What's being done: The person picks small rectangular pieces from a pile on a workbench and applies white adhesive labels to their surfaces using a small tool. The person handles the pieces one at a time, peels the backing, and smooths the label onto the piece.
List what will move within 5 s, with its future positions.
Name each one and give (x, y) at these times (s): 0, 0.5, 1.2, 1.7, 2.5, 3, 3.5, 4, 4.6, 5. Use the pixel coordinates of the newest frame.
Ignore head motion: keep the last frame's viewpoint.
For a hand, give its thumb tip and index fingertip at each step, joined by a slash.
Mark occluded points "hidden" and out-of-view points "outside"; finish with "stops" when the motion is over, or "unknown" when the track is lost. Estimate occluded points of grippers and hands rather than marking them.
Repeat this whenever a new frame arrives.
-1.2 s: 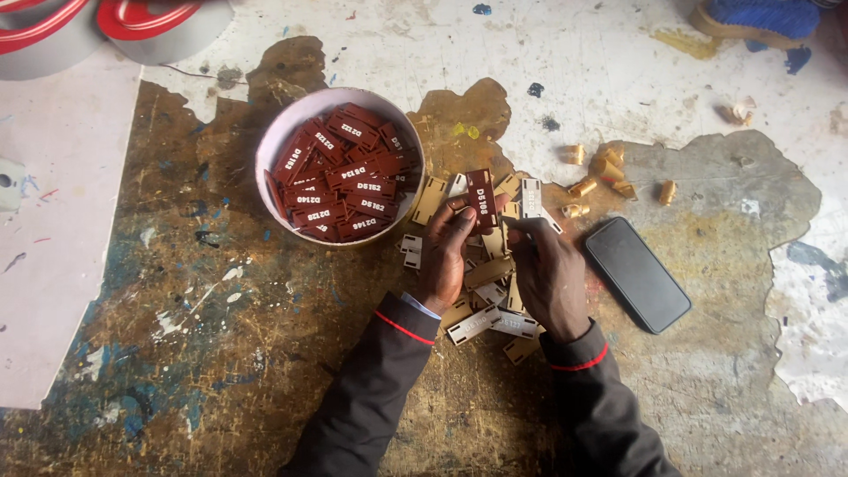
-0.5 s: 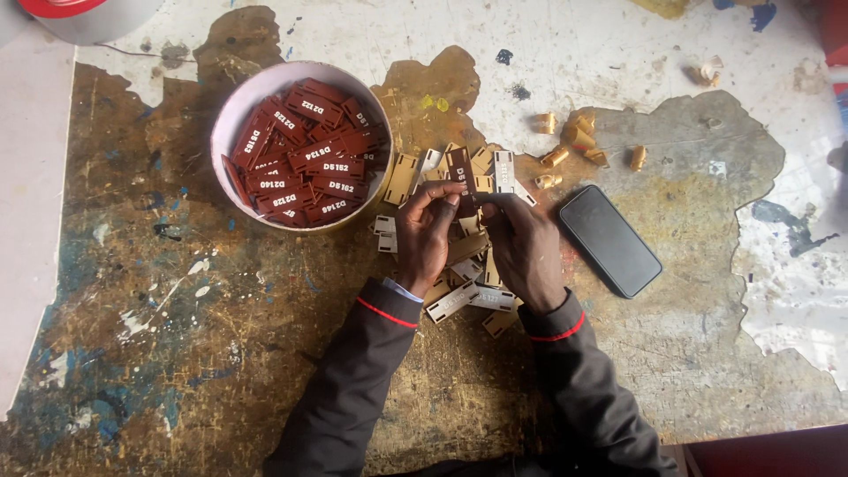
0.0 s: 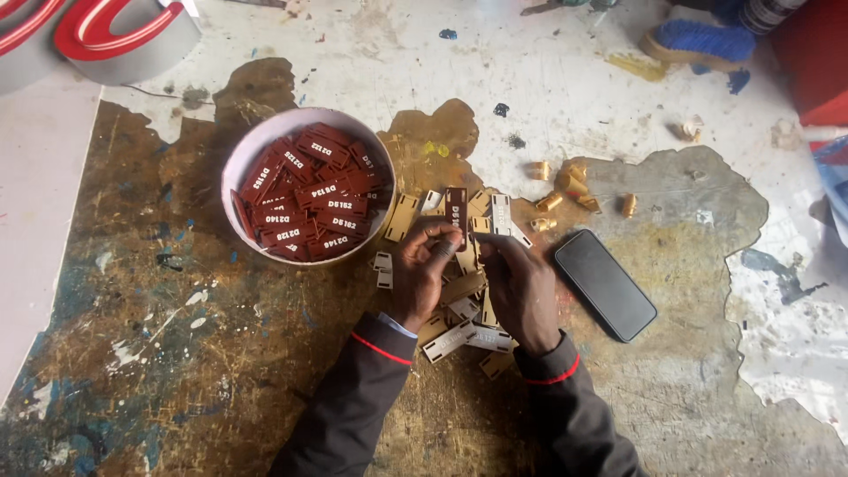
dark red tag with white lettering: (456, 219) (463, 227) (465, 228) stops
small thin dark tool: (486, 238) (490, 238) (491, 250) stops
left hand: (456, 232)/(457, 228) (462, 238)/(447, 221) stops

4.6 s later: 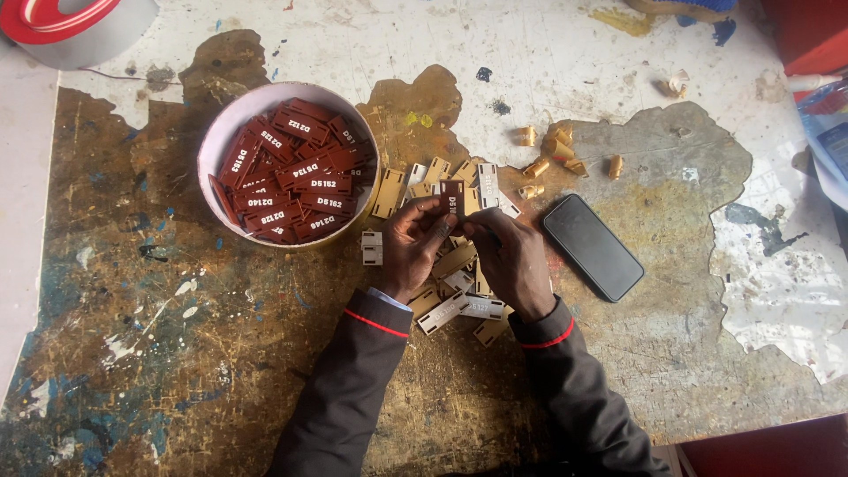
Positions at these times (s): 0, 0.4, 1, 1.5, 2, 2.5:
dark red tag with white lettering: (453, 208) (453, 204) (452, 206) (453, 206) (451, 206) (446, 192)

